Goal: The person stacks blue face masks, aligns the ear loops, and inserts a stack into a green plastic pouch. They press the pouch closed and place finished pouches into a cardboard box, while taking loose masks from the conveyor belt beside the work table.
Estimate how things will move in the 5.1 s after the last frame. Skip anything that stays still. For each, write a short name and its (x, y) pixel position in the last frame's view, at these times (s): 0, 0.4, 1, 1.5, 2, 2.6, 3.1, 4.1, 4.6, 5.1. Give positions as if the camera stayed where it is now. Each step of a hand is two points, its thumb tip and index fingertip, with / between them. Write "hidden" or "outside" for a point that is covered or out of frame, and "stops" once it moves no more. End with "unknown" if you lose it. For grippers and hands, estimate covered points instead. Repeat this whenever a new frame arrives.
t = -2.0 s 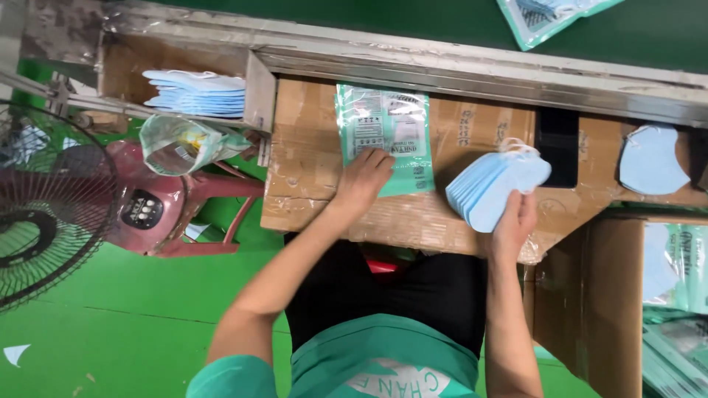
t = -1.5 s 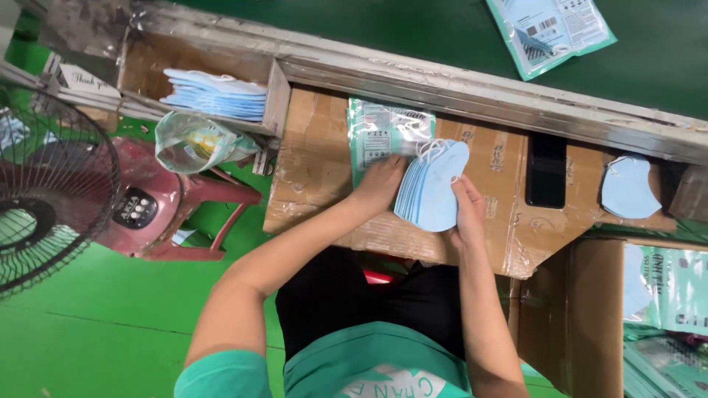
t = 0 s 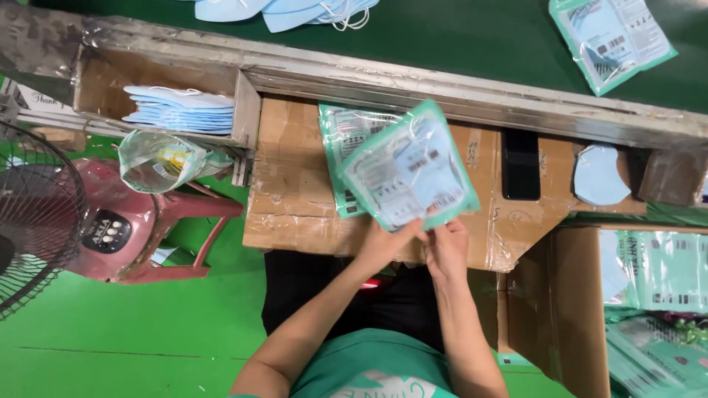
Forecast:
stack of blue face masks: (423, 182) (438, 216) (414, 239) (410, 244) (413, 244) (379, 235) hidden hidden hidden hidden
green plastic pouch: (408, 168) (433, 217) (417, 235) (415, 242) (409, 243) (382, 228) outside hidden hidden hidden
green plastic pouch: (345, 144) (345, 144) (345, 144) (345, 144) (345, 144) (345, 144) (345, 144) (362, 160) (345, 157) (345, 157)
left hand: (416, 221)/(417, 213) (427, 231)/(430, 204) (394, 208)/(395, 197) (401, 221)/(402, 217) (411, 236)/(412, 228) (365, 200)/(365, 194) (343, 200)/(347, 187) (337, 189)/(316, 160) (319, 151)/(300, 114) outside
right hand: (432, 213)/(425, 209) (436, 228)/(449, 211) (471, 209)/(471, 207) (441, 233)/(448, 229) (425, 241)/(431, 232) (447, 229)/(446, 226) outside (400, 182)/(420, 152) (413, 174)/(414, 154) (411, 178)/(406, 166)

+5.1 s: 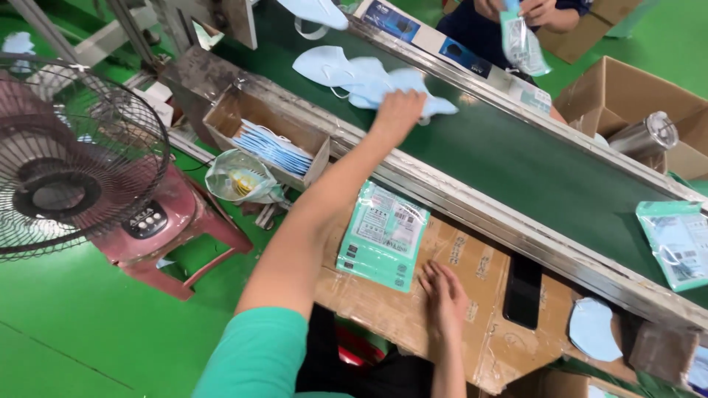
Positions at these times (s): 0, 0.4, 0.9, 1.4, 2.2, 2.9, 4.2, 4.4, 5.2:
stack of blue face masks: (396, 92) (509, 306) (483, 306) (484, 306) (450, 294) (427, 307) (470, 316) (469, 314) (446, 346)
green plastic pouch: (384, 235) (384, 235) (384, 235) (384, 235) (394, 236) (429, 233) (471, 311) (473, 313) (451, 335)
left hand: (416, 117)/(420, 105) (494, 302)/(514, 300) (457, 332)/(470, 273) (462, 330)/(467, 288) (381, 266)/(391, 257) (424, 287)/(428, 283) (437, 309)/(453, 292) (414, 288)/(422, 279) (418, 312)/(421, 307)
right hand: (442, 276)/(440, 264) (498, 306)/(518, 287) (462, 330)/(524, 304) (462, 326)/(529, 301) (468, 299)/(467, 288) (433, 301)/(444, 297) (440, 319)/(455, 309) (480, 322)/(507, 315) (440, 322)/(441, 317)

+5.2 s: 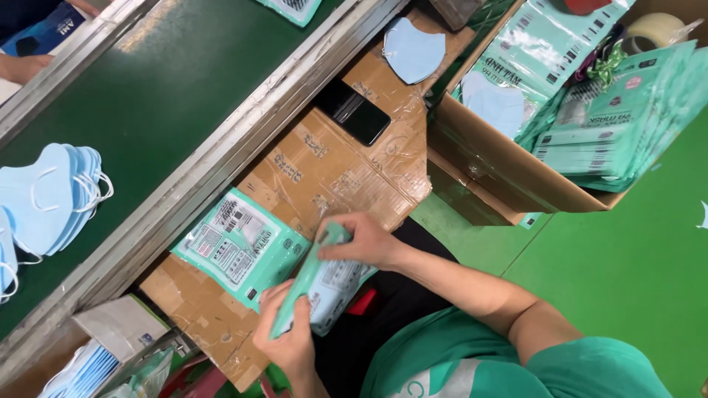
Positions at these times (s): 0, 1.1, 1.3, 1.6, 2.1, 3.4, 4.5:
large pile of green pouches: (614, 119) (627, 106) (609, 107) hidden hidden (591, 101) (584, 99)
left hand: (300, 293)/(296, 287) (289, 276)/(287, 262) (320, 256)/(318, 243) (321, 251)/(319, 239) (85, 189)/(18, 167) (335, 243)/(331, 226) (334, 243)/(331, 227)
right hand: (321, 265)/(319, 256) (573, 74)/(593, 57) (556, 68)/(569, 55) (525, 51)/(529, 44) unknown

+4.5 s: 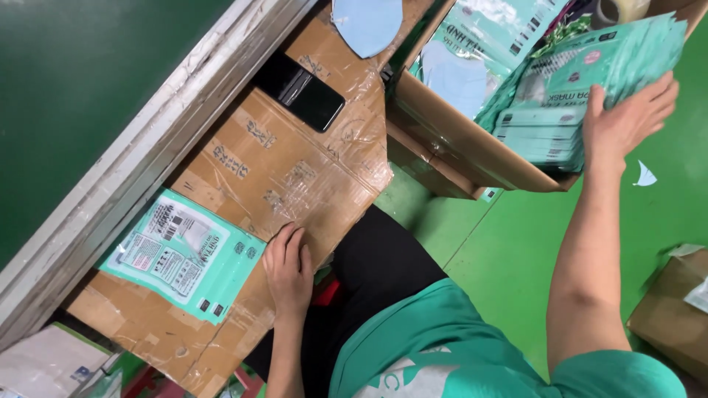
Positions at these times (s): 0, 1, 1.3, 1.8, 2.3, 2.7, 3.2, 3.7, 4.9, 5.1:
stack of blue face masks: hidden hidden outside outside outside outside (323, 239) (317, 222) (322, 209) (316, 210)
large pile of green pouches: (586, 91) (548, 111) (559, 115) (597, 115) stops
left hand: (305, 248)/(300, 231) (301, 249)/(296, 233) (299, 255)/(294, 240) (294, 248)/(290, 234) outside outside (292, 292)/(285, 300) (313, 263)/(252, 235) (304, 260)/(245, 223) (332, 251)/(254, 213)
right hand: (594, 104)/(662, 80) (584, 68)/(589, 48) (534, 80)/(528, 59) (543, 52)/(542, 18) (471, 76)/(460, 58) (345, 219)/(322, 202) (308, 223)/(293, 212) (327, 238)/(308, 212) (326, 232)/(319, 175) (318, 251)/(295, 172)

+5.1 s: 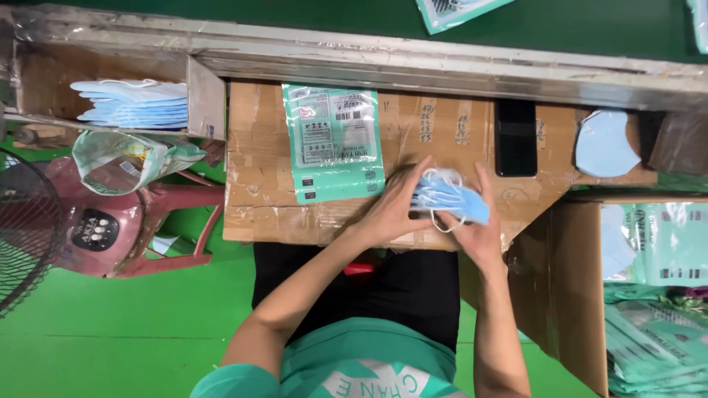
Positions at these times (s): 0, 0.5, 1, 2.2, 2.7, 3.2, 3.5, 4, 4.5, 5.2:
stack of blue face masks: (449, 199) (465, 193) (383, 177) (416, 187) (397, 156) (398, 212) (405, 240) (386, 240) (378, 248) (385, 259)
green plastic pouch: (333, 142) (333, 142) (340, 126) (409, 143) (399, 154) (408, 215) (410, 239) (391, 240) (379, 251) (393, 266)
left hand: (437, 233)/(427, 158) (433, 216)/(429, 170) (344, 159)/(350, 150) (402, 191)/(398, 174) (424, 258)/(417, 261) (373, 214)/(373, 200) (372, 220)/(375, 211) (364, 216)/(363, 211) (372, 234)/(369, 228) (390, 243)/(387, 238)
right hand: (430, 223)/(482, 166) (472, 199)/(482, 177) (408, 173)/(409, 155) (438, 179)/(457, 163) (421, 196)/(418, 188) (466, 207)/(494, 184) (470, 206)/(472, 210) (431, 226)/(433, 226) (404, 248)/(414, 243) (396, 250)/(400, 242)

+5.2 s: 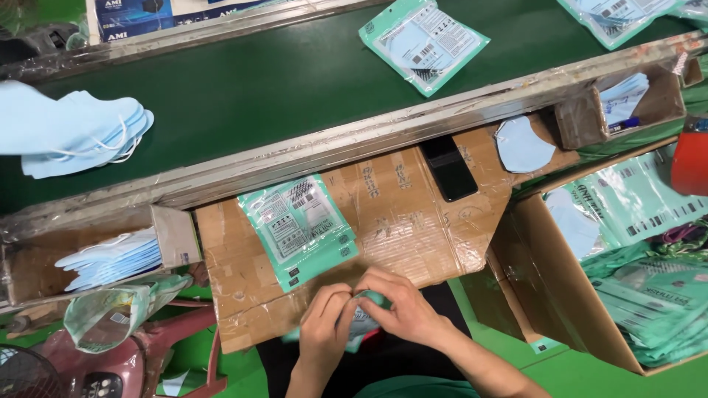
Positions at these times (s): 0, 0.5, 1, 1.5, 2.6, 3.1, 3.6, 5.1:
stack of blue face masks: (363, 318) (352, 324) (361, 280) hidden hidden hidden hidden hidden
green plastic pouch: (360, 318) (352, 323) (363, 278) hidden hidden hidden hidden hidden
stack of blue face masks: (88, 135) (88, 135) (88, 135) (190, 108) (284, 283) (165, 384) (248, 293) (342, 270)
left hand: (353, 300)/(348, 297) (330, 298)/(327, 298) (322, 254)/(318, 250) (223, 108)/(221, 101) (330, 277)/(315, 254) (205, 370)/(199, 357) (280, 293)/(260, 277) (319, 259)/(316, 248)
right hand: (361, 304)/(361, 295) (365, 308)/(373, 298) (423, 258)/(412, 250) (443, 204)/(439, 188) (354, 220)/(344, 195) (104, 271)/(101, 267) (325, 256)/(306, 232) (358, 252)/(353, 243)

